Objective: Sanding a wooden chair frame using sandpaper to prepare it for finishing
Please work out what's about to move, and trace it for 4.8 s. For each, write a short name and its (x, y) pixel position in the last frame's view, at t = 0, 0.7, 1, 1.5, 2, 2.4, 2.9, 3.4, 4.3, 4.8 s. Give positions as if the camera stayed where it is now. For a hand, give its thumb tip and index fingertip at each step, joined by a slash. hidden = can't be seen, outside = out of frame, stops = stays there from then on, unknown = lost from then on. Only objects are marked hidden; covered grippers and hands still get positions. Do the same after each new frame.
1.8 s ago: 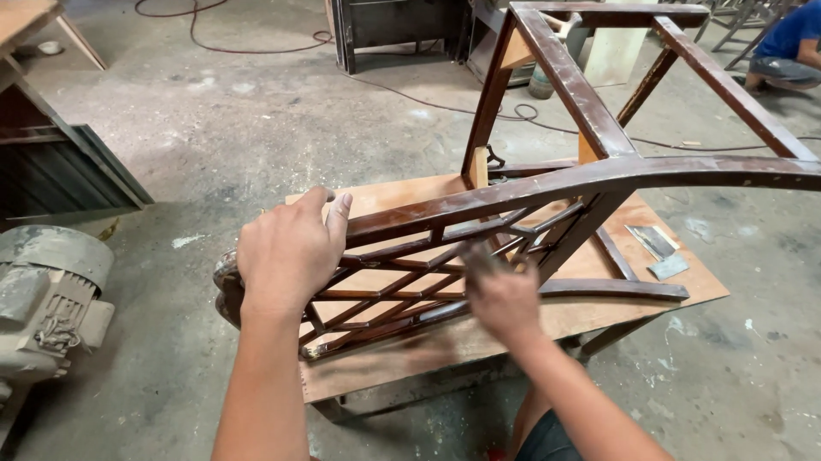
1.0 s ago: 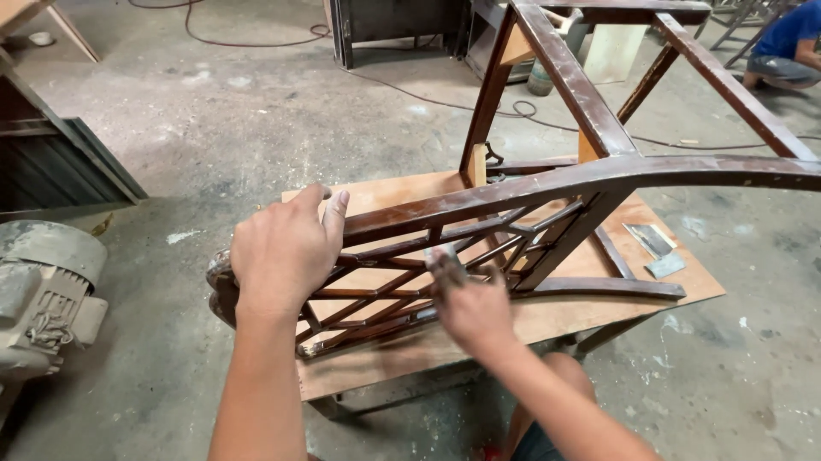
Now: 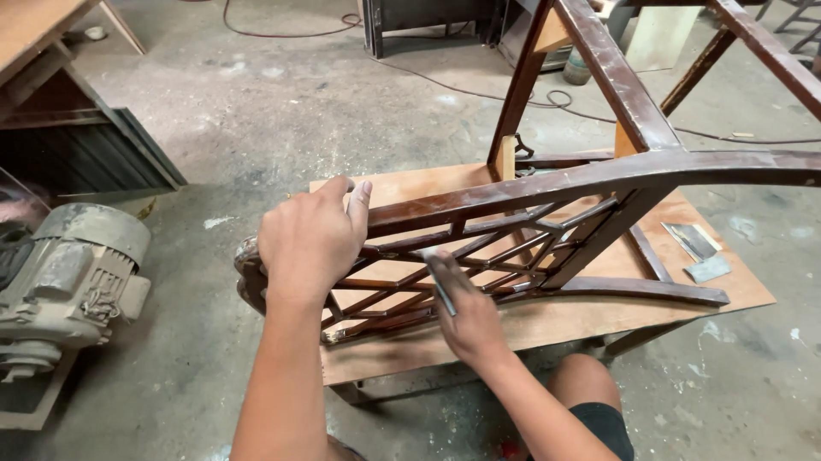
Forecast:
folded blue-grey sandpaper: (436, 273) (417, 280) (445, 267) (425, 270) (426, 271) (417, 282) (439, 273) (456, 255) (501, 269) (488, 379)
left hand: (366, 187)/(351, 198) (365, 188)/(352, 196) (364, 189)/(351, 197) (361, 189)/(350, 198) (365, 188)/(350, 199) (363, 187)/(349, 198) (365, 189)/(350, 198) (364, 192)/(350, 199) (365, 199)/(356, 184) (504, 401)/(474, 336)
right hand: (432, 289)/(427, 260) (415, 299)/(400, 266) (446, 277)/(433, 258) (428, 284)/(406, 270) (423, 303)/(402, 276) (412, 294)/(411, 260) (432, 282)/(434, 254) (479, 288)/(456, 265) (524, 300)/(501, 275) (506, 374)/(500, 355)

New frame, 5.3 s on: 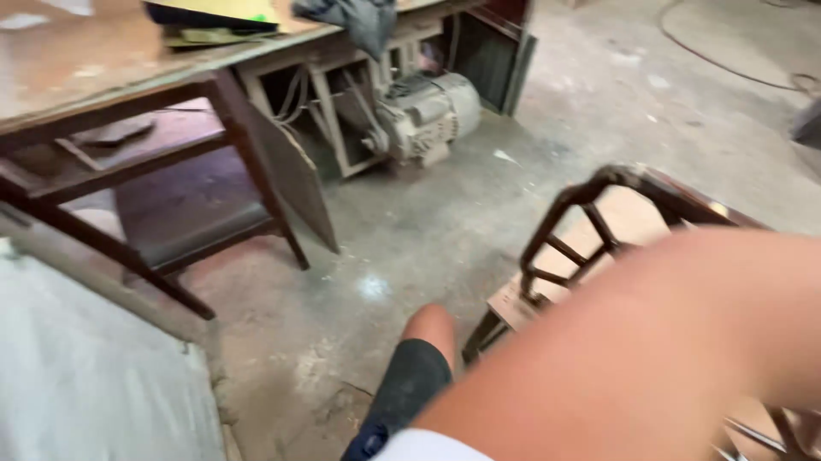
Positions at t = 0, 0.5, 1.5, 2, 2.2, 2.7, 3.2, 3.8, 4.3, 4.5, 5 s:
folded blue-grey sandpaper: outside outside (618, 223) (612, 217) (621, 228) (630, 234) (633, 235) (693, 277) (737, 310) (706, 292) (739, 307)

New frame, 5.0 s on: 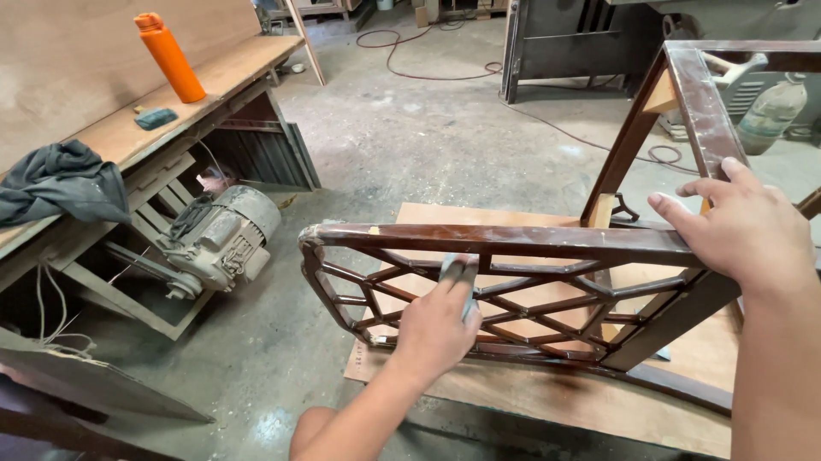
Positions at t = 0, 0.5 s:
folded blue-grey sandpaper: (458, 275) (425, 275)
left hand: (474, 307)/(473, 265) (438, 302)/(435, 262)

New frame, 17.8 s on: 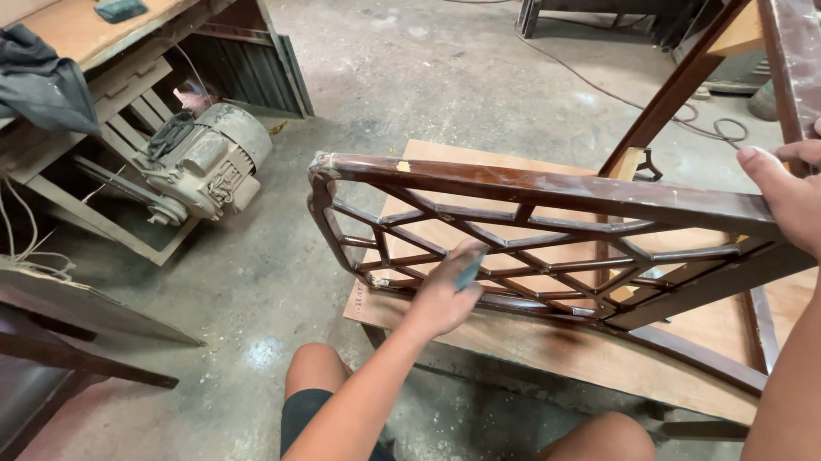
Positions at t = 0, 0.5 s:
folded blue-grey sandpaper: (470, 269) (484, 283)
left hand: (476, 283)/(487, 248) (495, 294)/(487, 245)

